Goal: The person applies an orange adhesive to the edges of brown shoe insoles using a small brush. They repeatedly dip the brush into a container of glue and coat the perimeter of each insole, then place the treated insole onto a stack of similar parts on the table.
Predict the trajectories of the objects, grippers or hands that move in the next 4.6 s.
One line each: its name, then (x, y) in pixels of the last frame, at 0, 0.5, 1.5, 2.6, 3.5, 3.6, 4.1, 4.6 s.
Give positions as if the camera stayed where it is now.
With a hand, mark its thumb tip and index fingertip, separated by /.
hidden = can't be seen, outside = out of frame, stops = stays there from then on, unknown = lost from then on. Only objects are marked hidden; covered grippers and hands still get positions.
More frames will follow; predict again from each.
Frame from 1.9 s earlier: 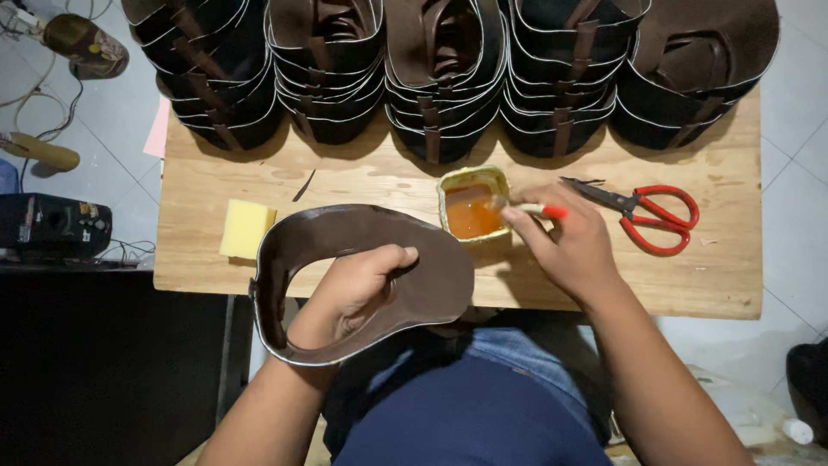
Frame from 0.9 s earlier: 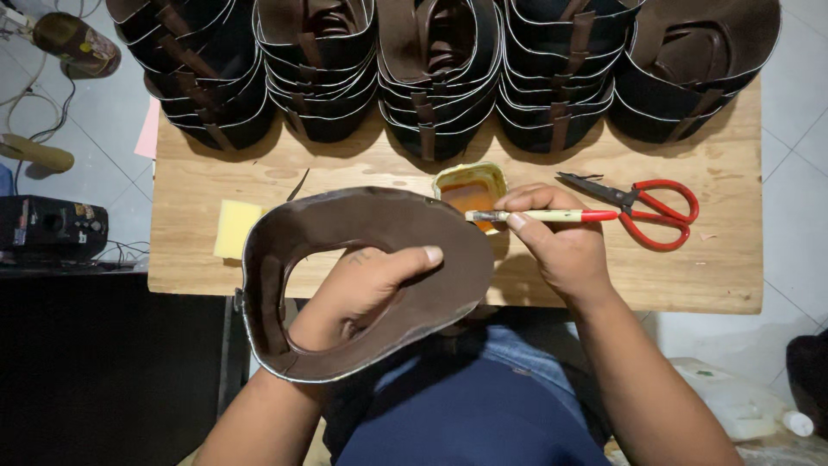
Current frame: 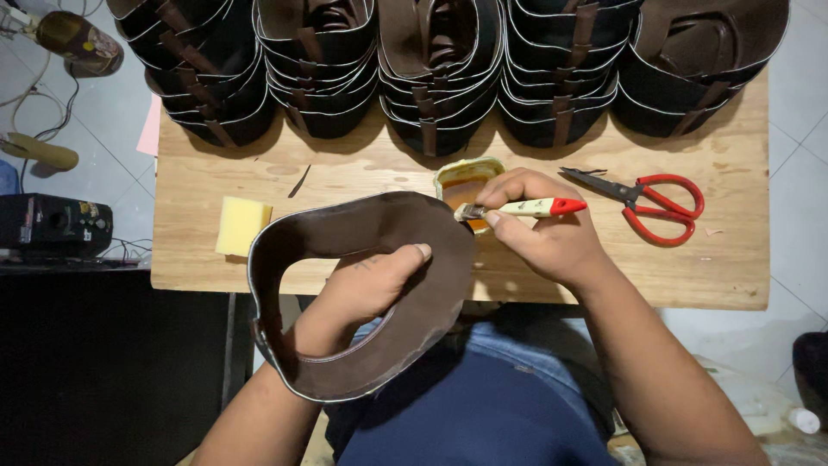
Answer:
small brush with red-tipped handle: (520, 208) (535, 199) (527, 198) (491, 188) (540, 203) (537, 201) (540, 209) (546, 212)
brown and black shoe upper: (362, 293) (356, 293) (363, 305) (366, 289) (376, 307) (378, 307) (370, 303) (381, 296)
left hand: (423, 249)/(431, 275) (416, 252)/(434, 258) (419, 266)/(441, 290) (387, 236)/(402, 230) (425, 262)/(450, 259) (426, 262)/(451, 257) (422, 254)/(443, 242) (426, 242)/(450, 239)
right hand: (495, 221)/(496, 210) (511, 205)/(508, 194) (496, 210)/(499, 200) (475, 198)/(486, 183) (511, 209)/(514, 199) (509, 207)/(514, 197) (511, 215)/(513, 207) (518, 209)/(518, 202)

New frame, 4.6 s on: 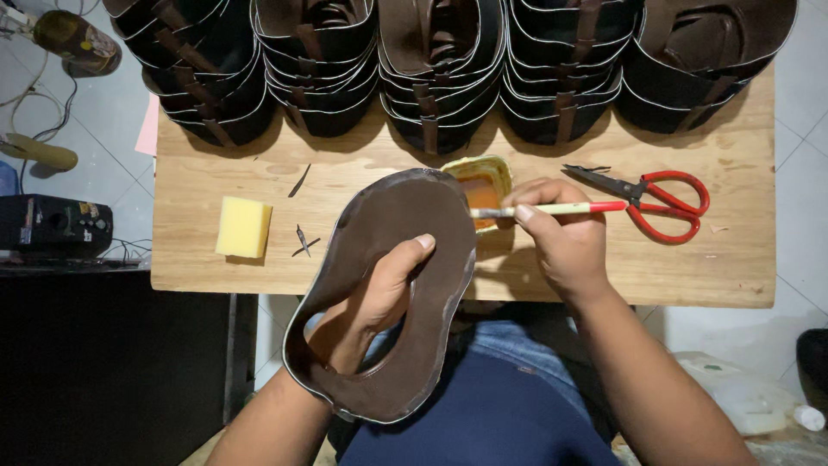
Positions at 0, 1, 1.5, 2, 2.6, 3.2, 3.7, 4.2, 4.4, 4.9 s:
small brush with red-tipped handle: (549, 210) (541, 211) (539, 214) (532, 221) (535, 215) (525, 244) (522, 243) (535, 219) (529, 232) (556, 192)
brown and black shoe upper: (383, 295) (396, 291) (416, 273) (416, 275) (413, 277) (417, 259) (410, 251) (410, 251) (408, 246) (361, 216)
left hand: (427, 241)/(452, 237) (430, 234)/(458, 244) (438, 241)/(439, 217) (443, 244)/(453, 229) (446, 251)/(453, 235) (433, 227)/(436, 213) (425, 214)/(432, 201) (430, 215)/(437, 203) (425, 209)/(429, 193) (362, 169)/(349, 145)
right hand: (521, 207)/(521, 199) (511, 213)/(512, 204) (520, 214)/(518, 196) (511, 226)/(512, 214) (508, 219)/(508, 207) (499, 246)/(501, 235) (497, 249)/(499, 236) (510, 224)/(510, 210) (503, 236)/(502, 224) (559, 183)/(550, 193)

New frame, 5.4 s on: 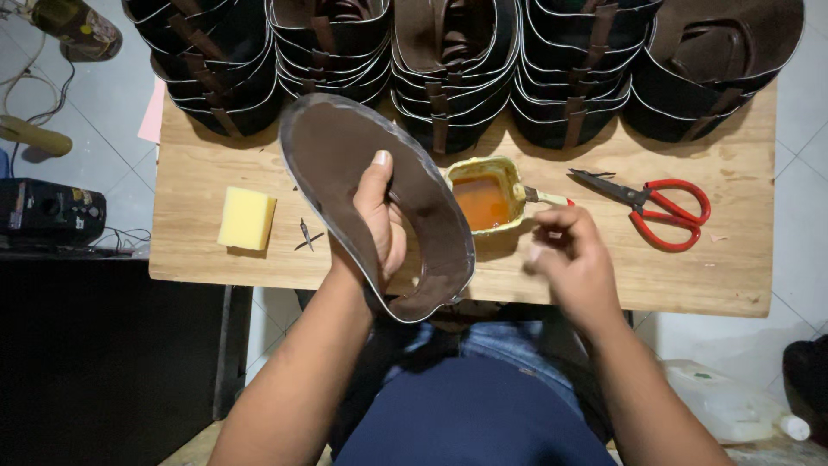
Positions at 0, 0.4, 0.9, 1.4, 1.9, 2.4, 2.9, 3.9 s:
brown and black shoe upper: (379, 207) (446, 151) outside outside outside outside outside hidden
brown and black shoe upper: (722, 36) (722, 36) (722, 36) (722, 36) (722, 36) (722, 36) (722, 36) outside
left hand: (383, 157)/(383, 141) (420, 183)/(416, 160) (410, 176)/(405, 172) (420, 192)/(416, 161) (422, 219)/(420, 192) (421, 213)/(420, 187) (414, 189)/(410, 161) (426, 173)/(400, 129)
right hand: (531, 256)/(536, 225) (518, 276)/(516, 251) (619, 18)/outside outside outside outside outside (801, 54)/(788, 32)

